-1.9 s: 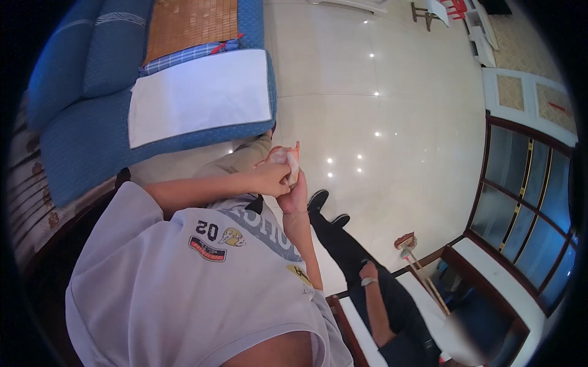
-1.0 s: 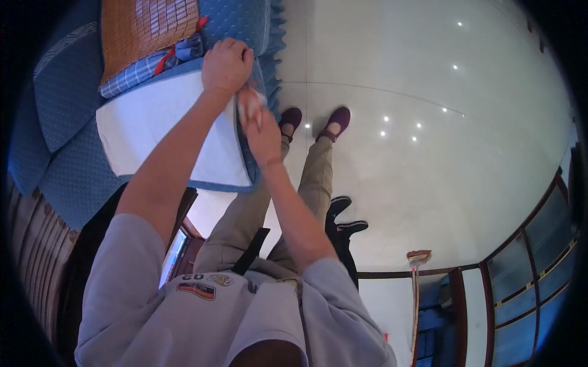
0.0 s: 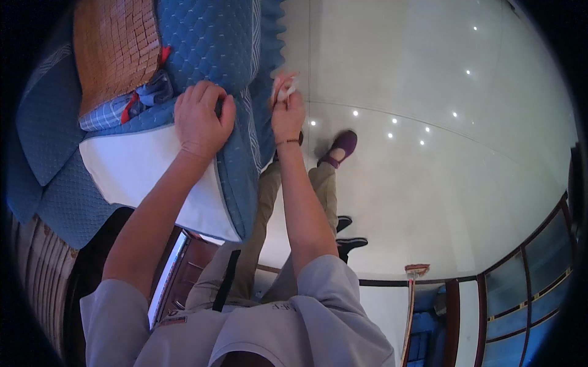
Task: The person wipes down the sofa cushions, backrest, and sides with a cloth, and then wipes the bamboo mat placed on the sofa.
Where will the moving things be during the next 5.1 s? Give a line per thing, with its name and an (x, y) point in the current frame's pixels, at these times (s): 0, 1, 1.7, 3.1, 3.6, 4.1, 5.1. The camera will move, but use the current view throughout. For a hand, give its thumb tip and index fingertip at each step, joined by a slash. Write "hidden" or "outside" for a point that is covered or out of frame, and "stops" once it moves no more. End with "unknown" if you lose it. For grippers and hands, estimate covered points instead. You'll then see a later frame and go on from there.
orange and white cleaning cloth: (285, 88) (278, 33) (249, 98) outside outside hidden (171, 40)
left hand: (227, 96)/(222, 95) (225, 97)/(220, 97) (220, 94)/(211, 81) outside/(135, 3) stops
right hand: (280, 97)/(283, 90) (276, 42)/(276, 37) (248, 86)/(244, 83) outside outside unknown

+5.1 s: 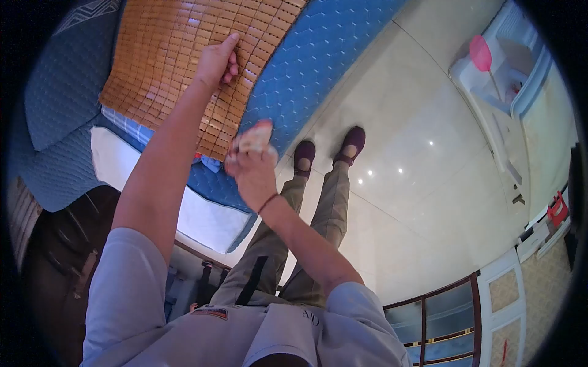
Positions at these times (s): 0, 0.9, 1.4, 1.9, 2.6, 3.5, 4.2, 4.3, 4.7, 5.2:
orange and white cleaning cloth: (252, 141) (280, 168) (358, 74) (273, 167) (322, 100) (409, 14) outside hidden outside hidden
left hand: (238, 36)/(232, 60) (236, 35)/(230, 59) (232, 35)/(225, 59) (234, 35)/(227, 59) (233, 35)/(227, 59) outside outside outside stops
right hand: (236, 170)/(233, 163) (277, 162)/(278, 159) (341, 86)/(344, 76) (274, 149)/(264, 149) (315, 105)/(313, 100) (390, 9)/(393, 7) outside unknown

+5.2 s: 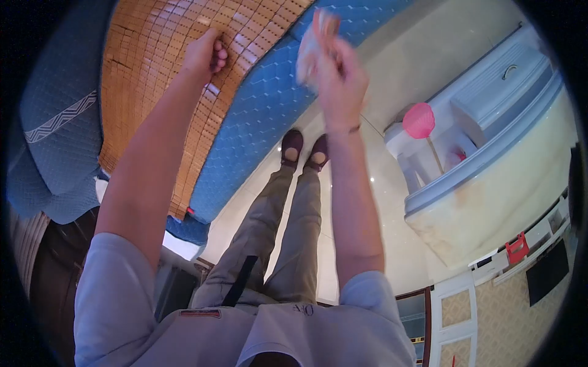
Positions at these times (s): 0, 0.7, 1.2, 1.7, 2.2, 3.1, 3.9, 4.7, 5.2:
orange and white cleaning cloth: (315, 46) (233, 118) (198, 171) (347, 72) (257, 174) (310, 124) (286, 64) outside hidden
right hand: (318, 53)/(322, 45) (231, 118)/(234, 102) (215, 176)/(215, 168) (348, 78)/(357, 74) (264, 155)/(267, 155) (308, 103)/(309, 104) (295, 73)/(293, 67) outside unknown

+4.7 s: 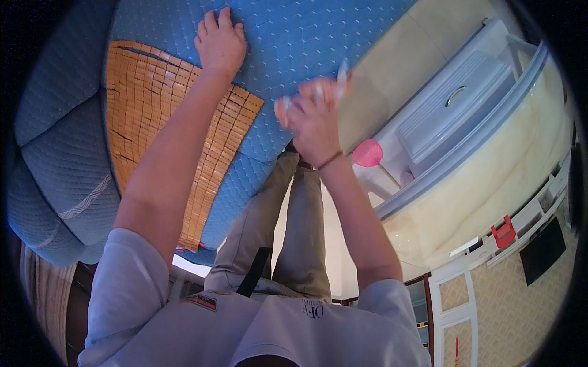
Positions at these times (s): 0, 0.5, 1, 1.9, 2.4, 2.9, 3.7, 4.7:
orange and white cleaning cloth: (314, 95) (350, 44) (281, 153) (281, 137) (284, 143) (289, 150) (338, 66) (345, 53)
left hand: (239, 24)/(225, 7) (238, 22)/(226, 8) outside outside outside outside outside outside
right hand: (294, 119)/(291, 116) (347, 54)/(348, 45) (292, 126)/(289, 129) (279, 128)/(282, 122) (436, 7)/(436, 4) (291, 134)/(287, 133) (338, 65)/(333, 62) (340, 46)/(341, 39)

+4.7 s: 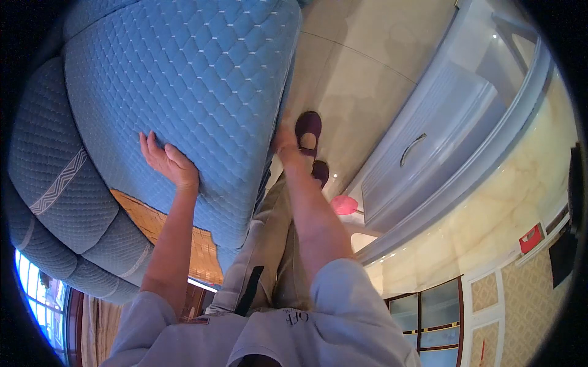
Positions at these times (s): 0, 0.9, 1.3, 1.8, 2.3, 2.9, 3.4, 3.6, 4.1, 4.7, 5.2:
orange and white cleaning cloth: (281, 134) (273, 149) (271, 144) (271, 112) (261, 203) (145, 36) (124, 16) hidden (86, 44) (83, 38) (191, 12)
left hand: (167, 146)/(151, 134) (169, 144)/(150, 131) (167, 144)/(149, 132) (169, 142)/(150, 133) (166, 143)/(149, 133) (160, 150)/(145, 138) (111, 132)/(103, 132) (113, 132)/(105, 130) (114, 130)/(104, 128) (109, 130)/(100, 129) (109, 130)/(100, 129)
right hand: (274, 129)/(275, 118) (269, 161)/(270, 152) (273, 132)/(271, 132) (266, 117)/(265, 130) (264, 182)/(265, 183) (155, 20)/(126, 6) (116, 24)/(121, 5) unknown

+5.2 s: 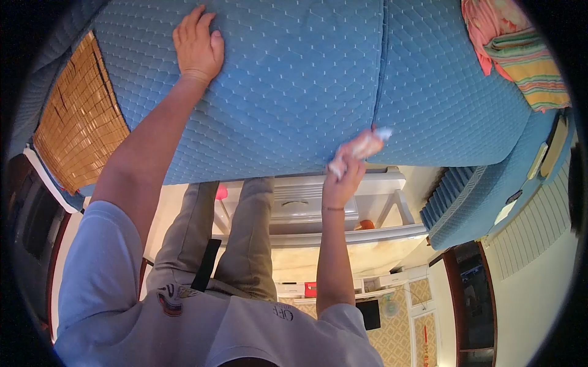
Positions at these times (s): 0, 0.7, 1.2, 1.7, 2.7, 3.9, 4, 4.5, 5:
orange and white cleaning cloth: (358, 150) (329, 164) (311, 173) (127, 178) (131, 136) (269, 43) (311, 39) (107, 79) outside
left hand: (219, 30)/(215, 10) (213, 35)/(208, 15) (195, 44)/(193, 26) (100, 89)/(106, 92) (99, 79)/(104, 93) stops
right hand: (337, 166)/(348, 149) (356, 152)/(349, 142) (289, 173)/(298, 165) (135, 187)/(132, 180) (135, 154)/(129, 147) (275, 52)/(285, 44) (304, 50)/(310, 47) (122, 87)/(115, 70) outside

